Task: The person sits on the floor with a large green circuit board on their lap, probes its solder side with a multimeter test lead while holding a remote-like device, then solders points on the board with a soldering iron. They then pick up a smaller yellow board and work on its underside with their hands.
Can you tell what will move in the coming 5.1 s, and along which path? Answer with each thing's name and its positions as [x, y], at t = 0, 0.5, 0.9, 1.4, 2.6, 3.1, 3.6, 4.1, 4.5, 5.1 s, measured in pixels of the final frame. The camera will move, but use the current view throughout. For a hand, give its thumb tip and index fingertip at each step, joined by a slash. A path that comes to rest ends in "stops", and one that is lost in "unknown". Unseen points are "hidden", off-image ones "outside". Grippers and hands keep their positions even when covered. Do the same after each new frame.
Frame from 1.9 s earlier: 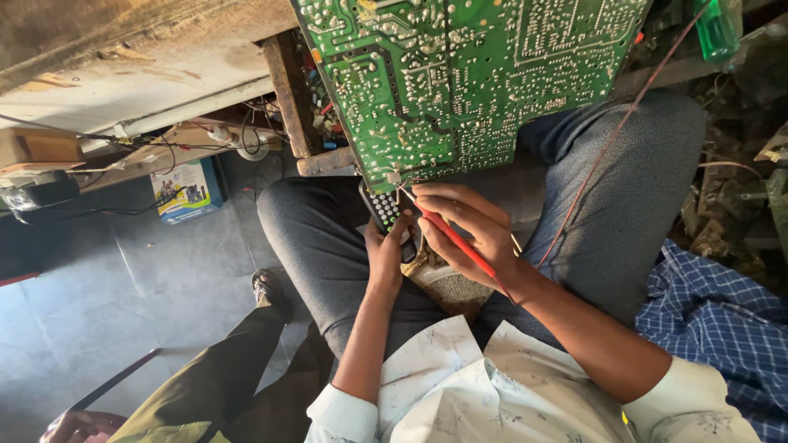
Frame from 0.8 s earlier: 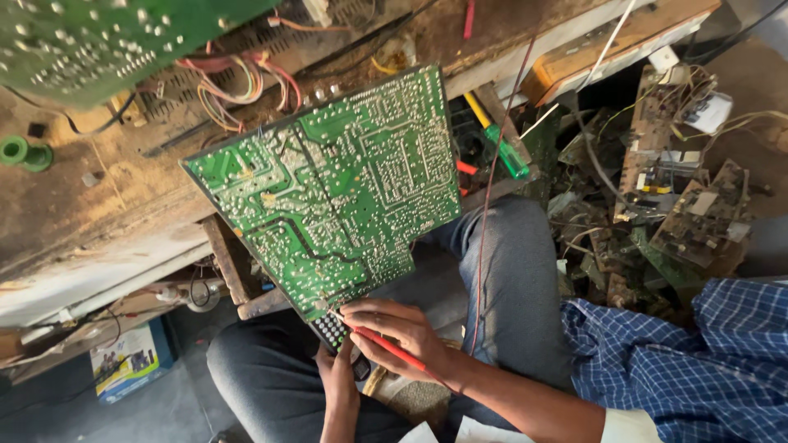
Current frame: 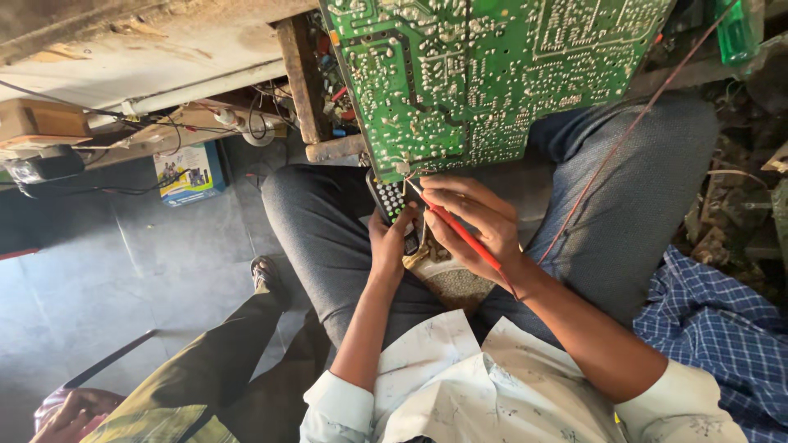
red multimeter test probe: [463, 234] [458, 230] [468, 236] [471, 235] [466, 235] [468, 236] [467, 234] [466, 234] [469, 238] [550, 202]
black remote control: [394, 209] [391, 209] [396, 206] [400, 209] [409, 228] [429, 256] [434, 255] [439, 242] [444, 232] [447, 227]
left hand: [411, 207]/[408, 206] [403, 207]/[401, 192] [413, 209]/[410, 200] [416, 211]/[414, 206] [422, 227]/[417, 217] [437, 241]/[442, 232] [442, 238]/[443, 232] [444, 241]/[446, 225] [445, 240]/[447, 221] [450, 237]/[448, 233]
right hand: [430, 215]/[428, 192] [426, 212]/[421, 190] [435, 217]/[431, 195] [438, 214]/[436, 191] [431, 218]/[429, 194] [430, 216]/[429, 195] [430, 217]/[430, 194] [434, 219]/[428, 195] [438, 218]/[436, 196] [517, 171]/[529, 151]

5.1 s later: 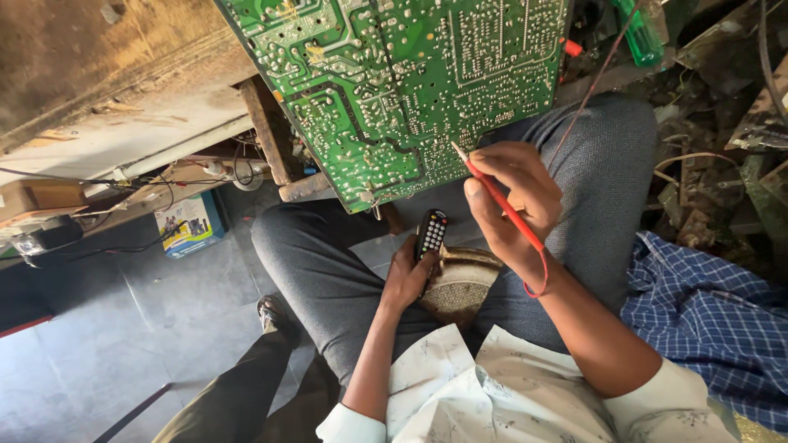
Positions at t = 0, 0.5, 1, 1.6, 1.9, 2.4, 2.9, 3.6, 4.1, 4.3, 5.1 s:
red multimeter test probe: [502, 204] [509, 206] [515, 215] [508, 216] [508, 219] [503, 213] stops
left hand: [433, 253]/[432, 249] [432, 253]/[429, 250] [432, 252]/[430, 248] [431, 253]/[430, 244] [428, 254]/[425, 236] [426, 250]/[425, 242] [421, 246]/[418, 225] [429, 251]/[415, 211] [424, 251]/[410, 211] [422, 249]/[415, 217] [427, 242]/[424, 226]
right hand: [468, 180]/[475, 160] [473, 183]/[477, 167] [476, 189]/[481, 181] stops

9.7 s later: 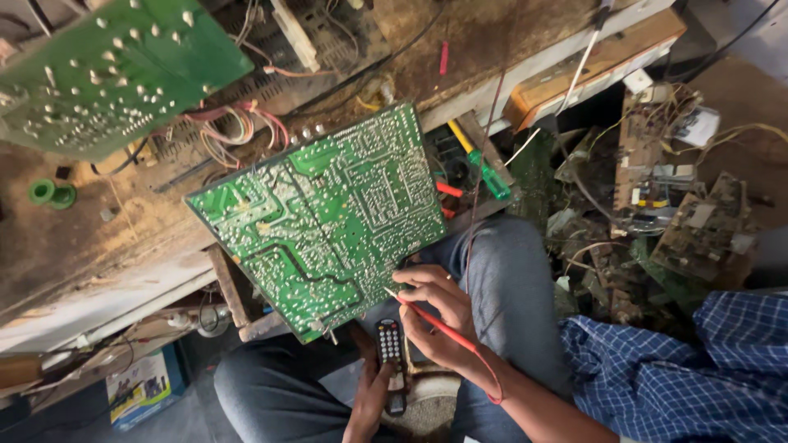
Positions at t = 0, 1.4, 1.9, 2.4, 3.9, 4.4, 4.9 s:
black remote control: [392, 361] [390, 361] [390, 361] [392, 357] [391, 358] [387, 349] [389, 340]
left hand: [392, 362]/[384, 337] [390, 359]/[389, 345] [389, 362]/[389, 344] [395, 360]/[395, 352] [395, 359]/[393, 351] [392, 337]/[393, 332] [396, 340]/[397, 332]

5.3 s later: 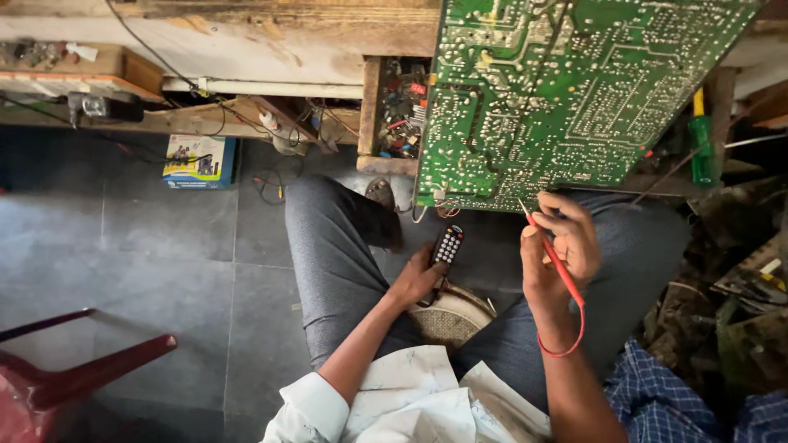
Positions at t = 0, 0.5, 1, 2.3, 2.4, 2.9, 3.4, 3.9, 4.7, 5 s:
red multimeter test probe: [554, 258] [555, 262] [555, 261] [573, 217] [570, 219] [565, 211] [564, 216] [572, 220] [556, 193] [549, 182]
right hand: [529, 223]/[536, 217] [529, 225]/[534, 219] [528, 224]/[534, 217] [551, 186]/[580, 175] [551, 192]/[579, 186] [550, 191]/[579, 182] [545, 192]/[570, 181] [552, 201]/[572, 186] [543, 195]/[561, 182] [539, 190]/[555, 171]

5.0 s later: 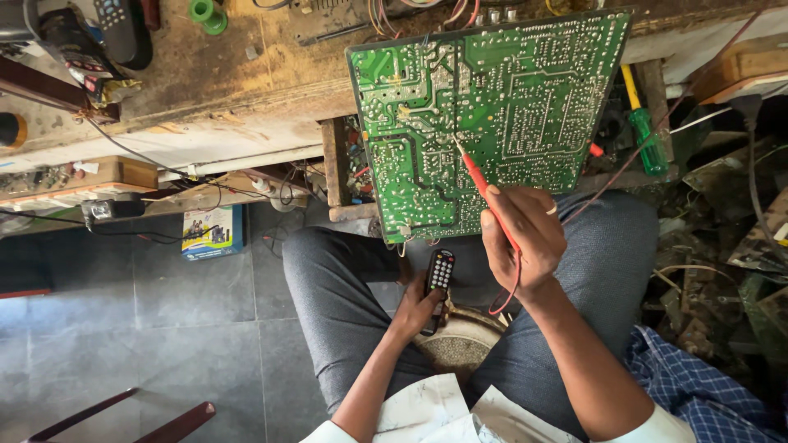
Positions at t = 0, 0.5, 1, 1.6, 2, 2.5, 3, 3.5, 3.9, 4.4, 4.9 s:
right hand: [485, 209]/[492, 189] [484, 208]/[489, 188] [494, 214]/[502, 194] [488, 215]/[493, 197] [489, 216]/[492, 196] [488, 216]/[492, 196] [490, 216]/[495, 198] [488, 215]/[493, 199] [485, 216]/[489, 198] [484, 216]/[488, 196] [489, 224]/[497, 195]

